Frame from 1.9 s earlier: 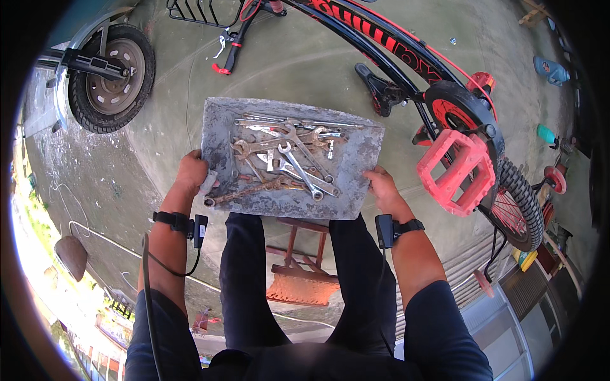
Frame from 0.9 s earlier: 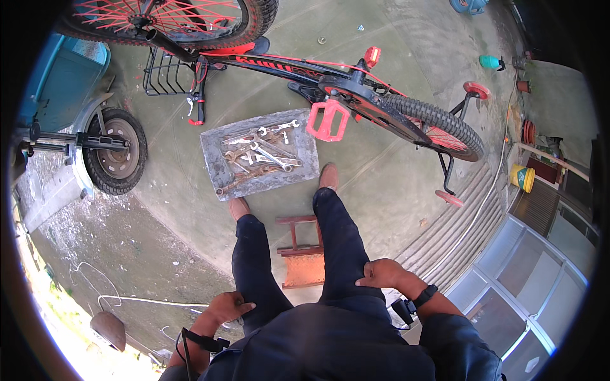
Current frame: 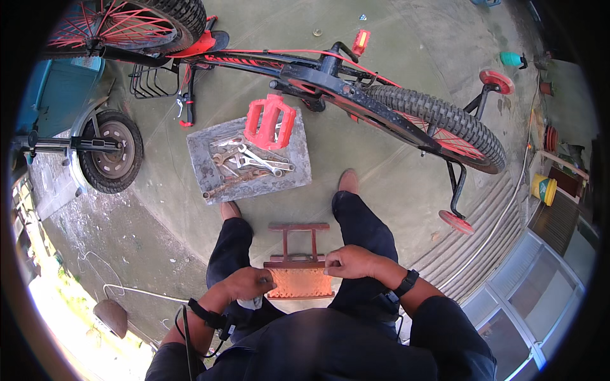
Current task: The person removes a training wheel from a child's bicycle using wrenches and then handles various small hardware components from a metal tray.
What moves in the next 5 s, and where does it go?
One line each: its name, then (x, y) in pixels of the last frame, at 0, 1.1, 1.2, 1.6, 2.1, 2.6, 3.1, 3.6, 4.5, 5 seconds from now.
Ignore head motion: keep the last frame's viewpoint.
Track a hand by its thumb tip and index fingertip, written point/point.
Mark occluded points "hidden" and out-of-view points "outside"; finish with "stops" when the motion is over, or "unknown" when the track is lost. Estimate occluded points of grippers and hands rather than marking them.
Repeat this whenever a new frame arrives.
crumpled white rag: (251, 301) (274, 175) (273, 171) (265, 190) (269, 194) (283, 182) (280, 185) (265, 204) (245, 182) (251, 180)
left hand: (274, 287)/(268, 286) (275, 187)/(271, 173) (276, 192)/(267, 176) (276, 218)/(271, 207) (273, 232)/(273, 221) (217, 213)/(212, 202) (222, 214)/(218, 202) (224, 213)/(220, 204) (259, 193)/(250, 182) (263, 195)/(251, 179)
right hand: (326, 274)/(332, 269) (281, 199)/(280, 174) (281, 199)/(280, 173) (279, 224)/(273, 197) (276, 229)/(265, 201) (282, 209)/(276, 194) (278, 208)/(277, 189) (273, 224)/(268, 205) (269, 207)/(269, 176) (289, 180)/(298, 151)

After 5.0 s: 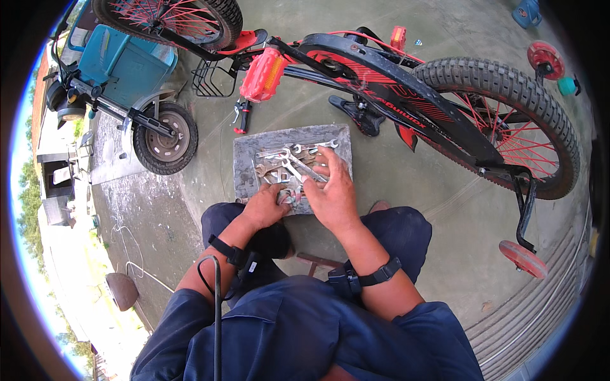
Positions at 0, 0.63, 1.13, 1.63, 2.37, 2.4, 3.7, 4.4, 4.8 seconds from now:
crumpled white rag: (288, 197) (297, 207) (292, 193) stops
left hand: (288, 206)/(281, 188) (282, 216)/(284, 199) (250, 203)/(249, 191) (227, 201)/(225, 196) (226, 198)/(225, 194) (226, 198)/(225, 194) (203, 212)/(203, 207) (196, 226)/(195, 221) (192, 234)/(191, 228)
right hand: (306, 180)/(322, 149) (349, 152)/(360, 136) (344, 155)/(354, 139) (338, 158)/(345, 143) (338, 158)/(345, 146) (338, 158)/(344, 147) (293, 182)/(299, 174) (289, 201)/(289, 195) (285, 161)/(285, 151)

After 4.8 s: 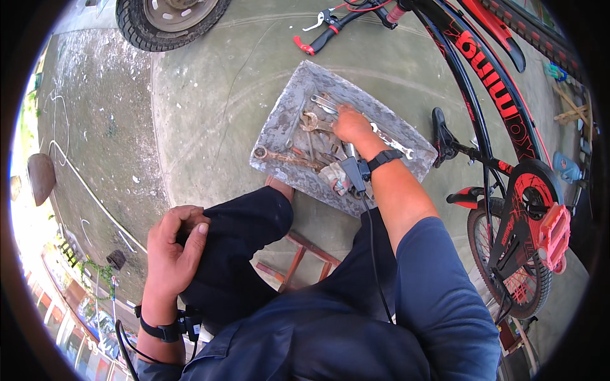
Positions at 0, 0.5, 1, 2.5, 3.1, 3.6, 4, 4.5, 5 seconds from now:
long double-ended ring wrench: hidden (322, 110) (322, 111) (366, 142) (479, 322) (450, 277) (406, 180) (396, 149) (385, 157)
dull gray open-end wrench: hidden hidden hidden hidden (390, 126) (399, 142) stops
shiny combination wrench: (350, 150) (350, 150) (350, 150) (350, 150) (350, 150) (350, 150) (350, 150) (365, 173) (359, 156)
left hand: (200, 227)/(197, 213) (192, 226)/(188, 214) (186, 228)/(182, 216) (204, 226)/(201, 213) (280, 227)/(274, 206) (268, 275)/(264, 262) (258, 269)/(256, 261) (239, 258)/(241, 248) (225, 257)/(226, 247)
right hand: (337, 122)/(340, 107) (345, 111)/(346, 103) (345, 114)/(347, 110) (381, 141)/(380, 135) (411, 203)/(398, 198) (416, 210)/(411, 211) (385, 170)/(387, 169) (362, 158)/(377, 140) (335, 183)/(335, 159)

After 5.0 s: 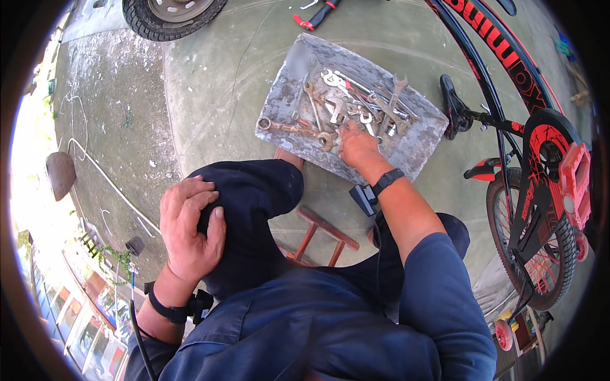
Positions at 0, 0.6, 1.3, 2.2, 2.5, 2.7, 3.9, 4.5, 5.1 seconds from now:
crumpled white rag: (346, 145) (345, 143) (393, 82) (350, 154) (358, 149) stops
slim double open-end wrench: hidden hidden hidden hidden hidden (359, 104) (484, 329) (482, 245) (494, 241)
shiny combination wrench: (369, 129) (376, 134) (384, 140) stops
large rusty open-end wrench: hidden hidden (359, 156) (368, 137) (394, 154) stops
left hand: (214, 209)/(213, 197) (209, 209)/(211, 199) (212, 210)/(211, 200) (212, 206)/(211, 195) (205, 206)/(205, 196) (205, 207)/(205, 196) (265, 193)/(260, 181) (255, 177)/(251, 166) (252, 175)/(249, 165)
right hand: (344, 155)/(344, 131) (355, 145)/(353, 136) (395, 88)/(403, 76) (357, 158)/(356, 149) (351, 126)/(355, 122) (353, 128)/(358, 124) (490, 333)/(495, 321) (488, 242)/(482, 239) (494, 241)/(493, 237)

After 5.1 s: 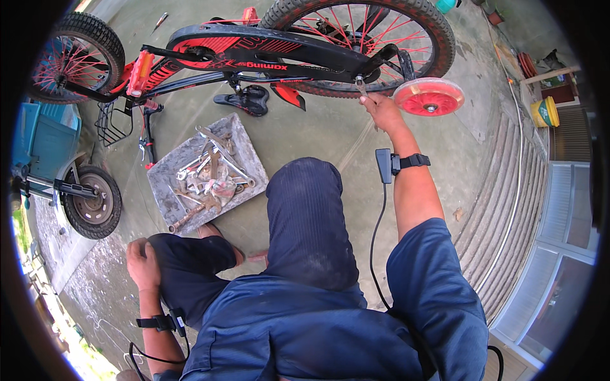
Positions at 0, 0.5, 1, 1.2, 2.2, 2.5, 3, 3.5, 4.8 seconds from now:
slim double open-end wrench: (366, 98) (371, 121) (377, 116) (384, 99) (375, 90) (373, 93) (363, 98) (364, 97) (222, 159)
right hand: (360, 99)/(364, 98) (377, 124)/(369, 118) (382, 130)/(378, 116) (395, 112)/(390, 99) (380, 98)/(378, 93) (377, 100)/(374, 98) (361, 104)/(356, 103) (363, 104)/(359, 102) (226, 153)/(228, 149)

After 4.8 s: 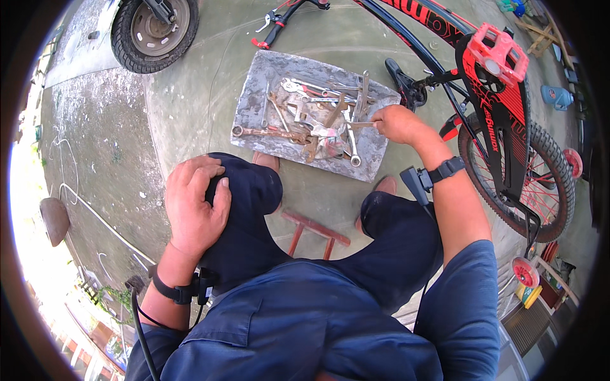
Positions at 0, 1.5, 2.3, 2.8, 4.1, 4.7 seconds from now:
long double-ended ring wrench: hidden hidden (341, 206) (378, 290) (402, 297) (395, 329)
left hand: (219, 181)/(218, 172) (193, 175)/(194, 165) (236, 241)/(232, 179) (266, 310)/(266, 267) (263, 311)/(261, 273) (264, 322)/(258, 294)
right hand: (375, 126)/(375, 121) (314, 103)/(314, 97) (433, 213)/(414, 174) (449, 294)/(446, 254) (473, 297)/(482, 257) (456, 328)/(463, 322)

